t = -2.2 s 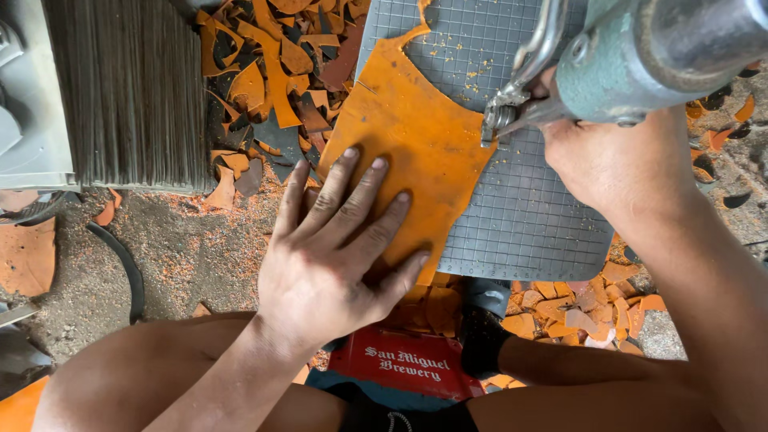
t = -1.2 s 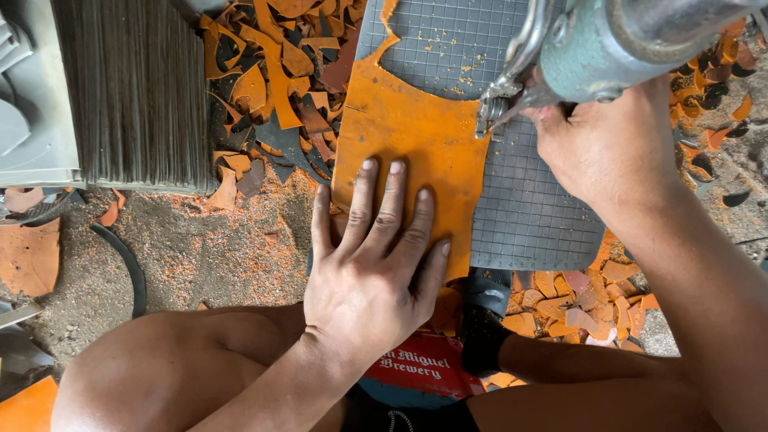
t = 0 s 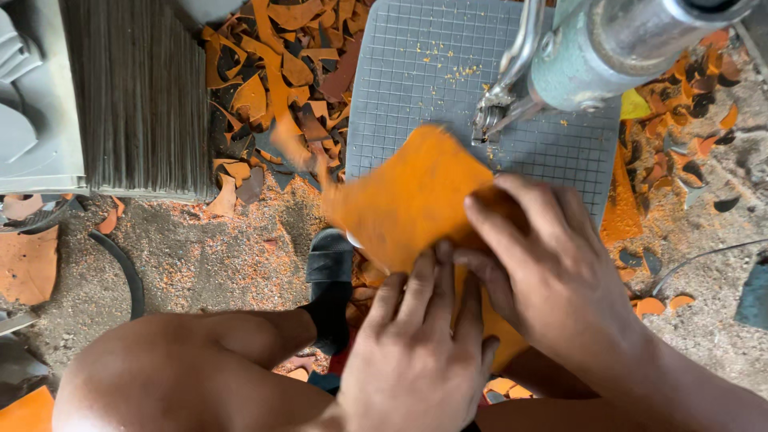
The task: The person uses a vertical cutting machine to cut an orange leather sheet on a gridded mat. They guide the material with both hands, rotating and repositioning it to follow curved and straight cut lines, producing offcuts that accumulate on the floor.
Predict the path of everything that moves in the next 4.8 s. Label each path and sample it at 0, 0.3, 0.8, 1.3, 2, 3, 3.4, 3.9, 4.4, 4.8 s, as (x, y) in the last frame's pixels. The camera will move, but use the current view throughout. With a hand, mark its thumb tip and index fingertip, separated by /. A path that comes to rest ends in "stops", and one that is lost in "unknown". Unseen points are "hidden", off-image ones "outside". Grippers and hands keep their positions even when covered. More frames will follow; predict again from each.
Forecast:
orange leather sheet: (426, 210) (472, 233) (475, 221) (473, 214) (477, 203) (488, 194) (492, 192) (494, 184) (495, 176) (494, 173)
left hand: (490, 328)/(461, 266) (419, 225)/(418, 158) (433, 185)/(444, 118) (434, 176)/(445, 115) (434, 161)/(442, 102) (440, 148)/(449, 85) unknown
right hand: (472, 257)/(480, 211) (472, 328)/(510, 219) (457, 305)/(504, 204) (454, 295)/(502, 196) (463, 290)/(507, 184) (477, 277)/(515, 170) (479, 275)/(515, 165) (485, 274)/(514, 165) (495, 260)/(516, 152) (493, 258)/(512, 141)

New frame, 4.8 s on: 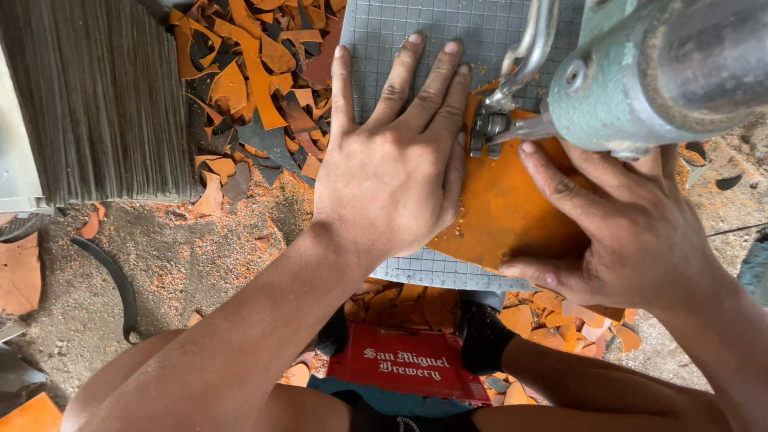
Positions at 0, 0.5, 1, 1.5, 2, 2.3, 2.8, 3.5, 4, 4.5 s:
orange leather sheet: (506, 198) (513, 195) (518, 191) (507, 183) (503, 171) (508, 168) (510, 162) (509, 144) (507, 122) (485, 92)
left hand: (450, 135)/(457, 68) (448, 127)/(458, 58) (451, 125)/(458, 51) (424, 209)/(421, 115) (413, 231)/(415, 154) (415, 229)/(420, 150) (421, 220)/(421, 147) (431, 215)/(416, 148) (442, 216)/(418, 141) (458, 210)/(413, 145)
right hand: (507, 290)/(525, 161) (510, 261)/(526, 148) (527, 303)/(522, 156) (481, 265)/(532, 138) (480, 267)/(528, 125) (485, 259)/(529, 127) (487, 242)/(529, 121) (501, 223)/(537, 103) (514, 207)/(551, 84) (536, 199)/(575, 88)

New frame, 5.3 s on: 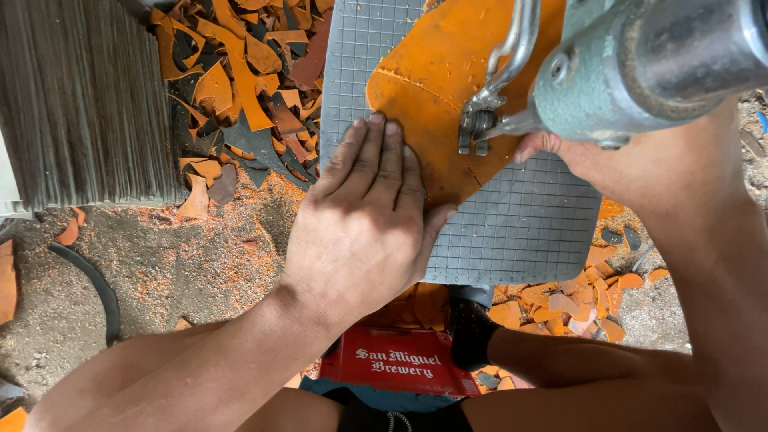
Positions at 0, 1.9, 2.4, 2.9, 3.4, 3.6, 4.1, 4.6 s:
orange leather sheet: (456, 78) (425, 57) (402, 49) (391, 43) (390, 43) (390, 30) stops
left hand: (449, 206)/(403, 152) (448, 189)/(469, 40) (463, 186)/(433, 39) (468, 179)/(422, 35) (466, 172)/(419, 31) (467, 168)/(420, 28) (462, 162)/(413, 26) (447, 154)/(423, 21)

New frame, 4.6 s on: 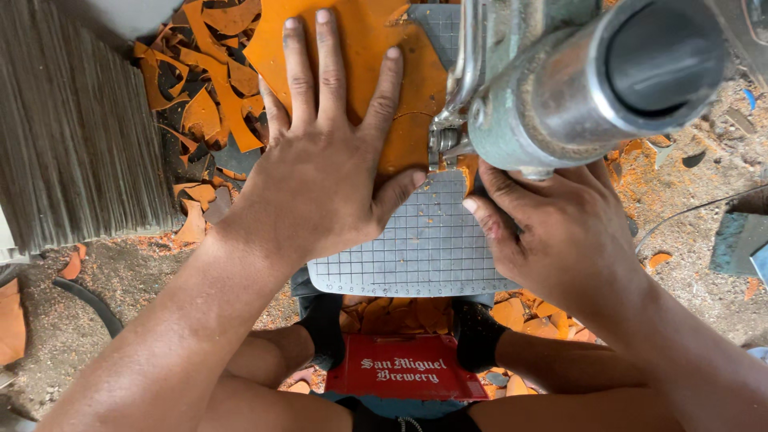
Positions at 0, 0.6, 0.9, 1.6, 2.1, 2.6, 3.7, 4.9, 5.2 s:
orange leather sheet: (358, 66) (360, 56) (362, 35) (523, 177) (569, 158) (507, 197) (510, 186) (500, 193) (494, 191)
left hand: (425, 176)/(390, 54) (426, 161)/(405, 54) (426, 126)/(420, 33) (445, 349)/(440, 312) (415, 216)/(436, 198) (414, 237)/(402, 202) (408, 205)/(396, 177) (408, 245)/(396, 181) (457, 287)/(407, 185)
right hand: (474, 213)/(482, 168) (476, 195)/(490, 167) (491, 155)/(495, 147) (488, 285)/(502, 237) (558, 204)/(581, 72) (502, 259)/(528, 150) (485, 234)/(526, 133) (505, 266)/(515, 157) (501, 262)/(511, 154)

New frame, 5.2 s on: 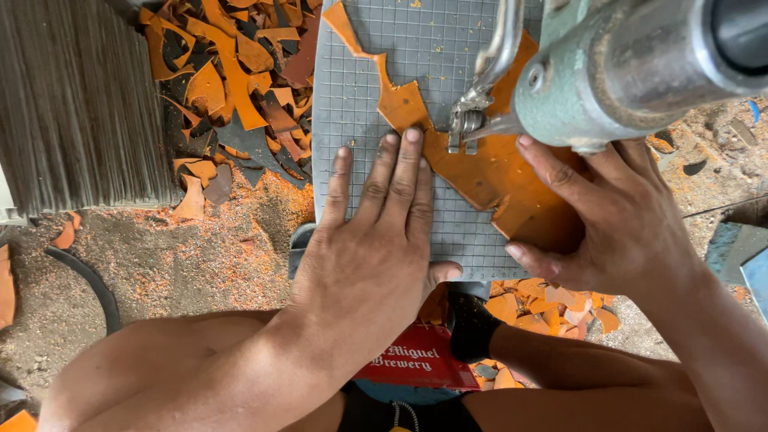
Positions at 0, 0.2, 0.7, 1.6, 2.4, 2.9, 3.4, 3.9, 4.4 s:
orange leather sheet: (504, 178) (505, 176) (498, 184) (505, 205) (490, 207) (480, 208) (441, 204) (437, 199) (483, 206)
left hand: (461, 269)/(418, 166) (458, 263)/(416, 163) (453, 233)/(414, 140) (459, 200)/(416, 112) (436, 186)/(416, 97) (499, 304)/(443, 181) (449, 303)/(409, 173) (470, 275)/(407, 145) (497, 319)/(436, 198)
right hand: (504, 249)/(523, 142) (501, 248)/(524, 142) (475, 253)/(519, 148) (467, 262)/(553, 170) (441, 342)/(476, 251) (559, 246)/(540, 209) (542, 247)/(526, 234) (538, 249)/(517, 232) (593, 188)/(549, 160)

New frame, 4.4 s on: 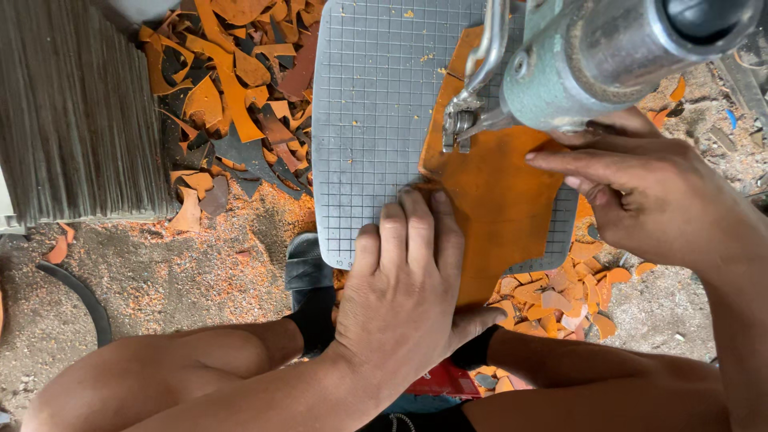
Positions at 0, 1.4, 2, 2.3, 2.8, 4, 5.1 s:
orange leather sheet: (480, 204) (435, 190) (434, 183) (436, 178) (436, 168) (440, 132) (441, 117)
left hand: (498, 313)/(435, 196) (472, 251)/(401, 138) (479, 243)/(398, 133) (480, 238)/(400, 127) (475, 230)/(402, 116) (473, 208)/(428, 78) (460, 192)/(436, 64)
right hand: (585, 185)/(541, 159) (539, 225)/(503, 202) (536, 211)/(509, 194) (540, 205)/(511, 186) (534, 200)/(510, 181) (531, 197)/(512, 169) (514, 194)/(507, 165)

